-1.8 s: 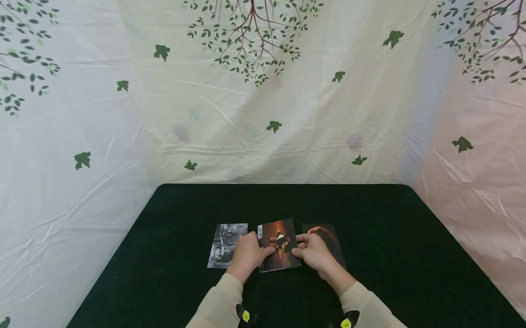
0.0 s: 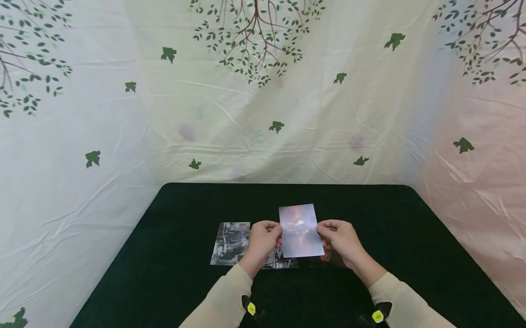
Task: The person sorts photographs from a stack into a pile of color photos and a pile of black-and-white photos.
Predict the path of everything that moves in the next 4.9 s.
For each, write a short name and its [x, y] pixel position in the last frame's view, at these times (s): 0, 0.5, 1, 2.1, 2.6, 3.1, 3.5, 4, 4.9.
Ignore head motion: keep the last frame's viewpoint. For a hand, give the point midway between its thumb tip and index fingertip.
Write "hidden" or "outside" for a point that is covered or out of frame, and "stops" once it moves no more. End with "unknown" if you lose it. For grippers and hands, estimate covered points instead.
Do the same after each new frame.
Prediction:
orange-toned color photo: [300, 231] [325, 234] [325, 240] stops
black-and-white group scene photo: [279, 250] [279, 250] [279, 250] [279, 250] [279, 250] [279, 250] [279, 250] [279, 250] [275, 239]
left hand: [282, 227] [307, 231] [307, 238] [306, 241] [307, 241] [307, 233] [269, 225] [263, 243] [266, 245]
right hand: [318, 227] [342, 231] [342, 238] [340, 241] [340, 240] [342, 237] [340, 230] [296, 237] [289, 243]

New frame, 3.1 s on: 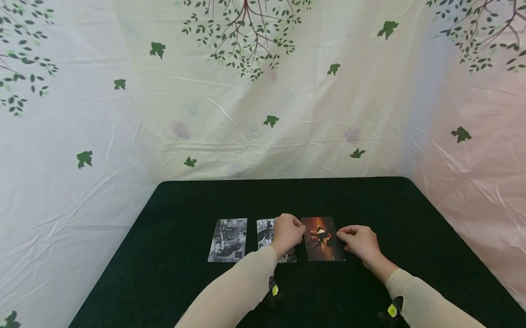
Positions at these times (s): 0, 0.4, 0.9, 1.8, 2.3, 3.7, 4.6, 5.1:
black-and-white group scene photo: [275, 240] [275, 240] [275, 240] [270, 237] [272, 233] [270, 226] stops
left hand: [304, 228] [266, 221] [260, 240] [263, 242] [265, 243] [266, 239] stops
right hand: [339, 232] [337, 224] [293, 233] [286, 239] [286, 237] stops

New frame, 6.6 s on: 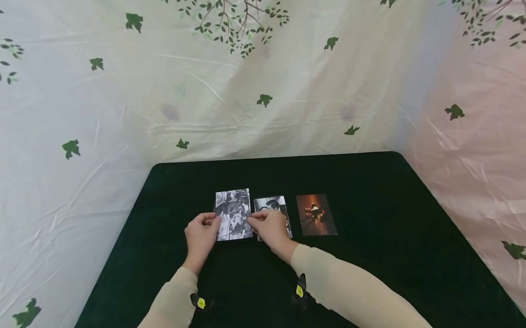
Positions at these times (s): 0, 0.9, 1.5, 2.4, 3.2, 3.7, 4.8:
black-and-white group scene photo: [233, 214] [229, 220] [227, 220] stops
left hand: [219, 216] [216, 220] [215, 220] [215, 221] [214, 220] [229, 216] [261, 220]
right hand: [249, 218] [243, 225] [242, 225] [243, 225] [242, 224] [283, 216] [284, 220]

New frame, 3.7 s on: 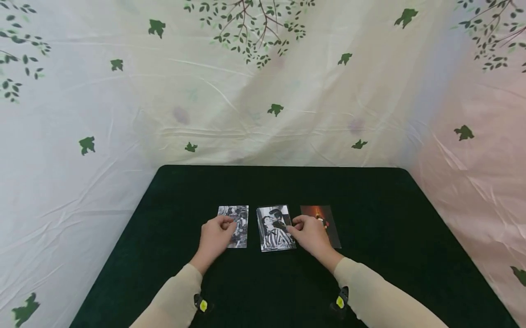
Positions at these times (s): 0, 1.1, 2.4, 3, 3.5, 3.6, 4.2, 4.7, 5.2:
black-and-white photo of couple with striped shirt: [275, 228] [277, 227] [277, 228] [275, 225] [270, 219] [268, 219] [257, 225] [251, 227] [238, 227]
left hand: [235, 222] [266, 228] [267, 233] [264, 228] [258, 219] [256, 219] [242, 226] [234, 228] [221, 226]
right hand: [289, 225] [289, 228] [290, 229] [288, 228] [290, 221] [288, 220] [274, 229] [266, 231] [252, 232]

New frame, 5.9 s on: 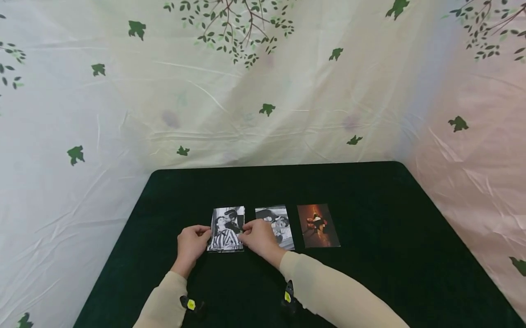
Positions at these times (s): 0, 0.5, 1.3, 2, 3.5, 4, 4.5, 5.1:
left hand: [211, 229] [213, 232] [213, 235] [209, 231] [263, 232] stops
right hand: [241, 232] [243, 234] [244, 238] [264, 228] [288, 233] stops

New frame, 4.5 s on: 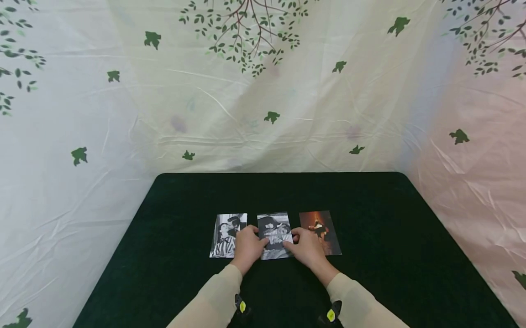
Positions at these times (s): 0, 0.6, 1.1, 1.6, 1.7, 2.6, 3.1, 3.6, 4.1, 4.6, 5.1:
black-and-white photo of people with dark hat: [275, 235] [275, 234] [274, 234] [274, 231] [274, 230] [255, 240] [244, 237] [240, 236] [236, 234] [230, 233] [229, 234]
left hand: [264, 235] [264, 236] [264, 235] [262, 231] [262, 231] [240, 236] [230, 233] [224, 232] [220, 229] stops
right hand: [288, 238] [288, 237] [289, 238] [288, 236] [289, 236] [271, 236] [260, 236] [255, 235] [251, 233] [246, 233] [244, 234]

